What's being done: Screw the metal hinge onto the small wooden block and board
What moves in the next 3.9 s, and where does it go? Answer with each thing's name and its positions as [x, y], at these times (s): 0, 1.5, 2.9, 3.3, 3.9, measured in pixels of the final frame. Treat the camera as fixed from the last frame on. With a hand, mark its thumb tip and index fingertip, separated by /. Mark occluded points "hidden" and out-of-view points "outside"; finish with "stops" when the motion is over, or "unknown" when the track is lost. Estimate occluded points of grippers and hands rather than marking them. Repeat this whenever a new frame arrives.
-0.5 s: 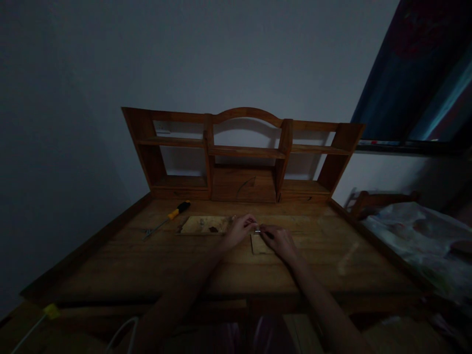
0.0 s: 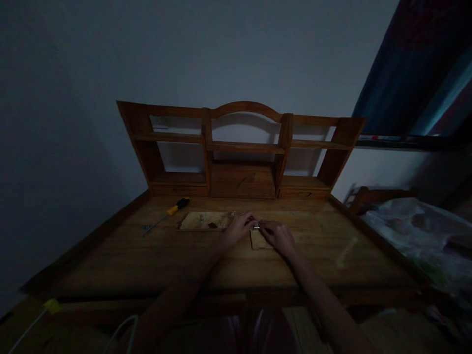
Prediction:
yellow and black screwdriver: [173, 210] [173, 210] [173, 210] [174, 208] [259, 197]
left hand: [256, 222]/[257, 222] [254, 224]/[260, 218] [181, 193]/[176, 189] [179, 208]/[173, 212] [257, 202]/[258, 197]
right hand: [262, 228]/[257, 226] [262, 228]/[257, 226] [265, 225]/[266, 210] [271, 222]/[269, 210] [269, 218]/[272, 209]

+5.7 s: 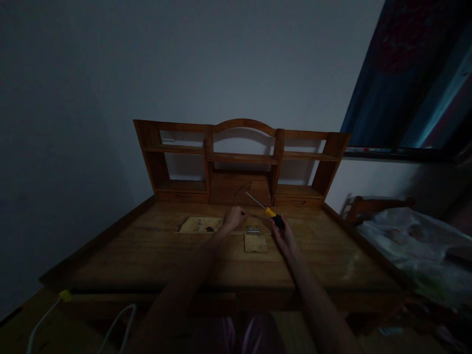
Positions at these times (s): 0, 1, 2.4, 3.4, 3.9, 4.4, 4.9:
yellow and black screwdriver: [271, 213] [285, 207] [253, 196] stops
left hand: [250, 215]/[249, 215] [216, 202]/[215, 200] [252, 232]/[248, 229] [252, 231]/[248, 230] [252, 231]/[247, 230] [252, 231]/[247, 230] [253, 235]/[247, 230]
right hand: [280, 215]/[279, 217] [296, 205]/[296, 206] [249, 190]/[256, 188] [248, 191]/[257, 188] [246, 192]/[254, 189] [244, 188]/[250, 185] [247, 186]/[246, 185]

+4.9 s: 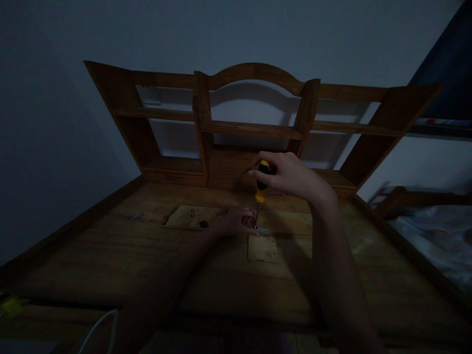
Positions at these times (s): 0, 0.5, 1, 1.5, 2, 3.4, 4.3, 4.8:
right hand: [255, 173]/[254, 171] [256, 175]/[247, 164] [254, 176]/[250, 165] [255, 173]/[250, 167] [255, 173]/[251, 164] [258, 168]/[252, 165] [256, 169]/[250, 168] [257, 174]/[254, 164]

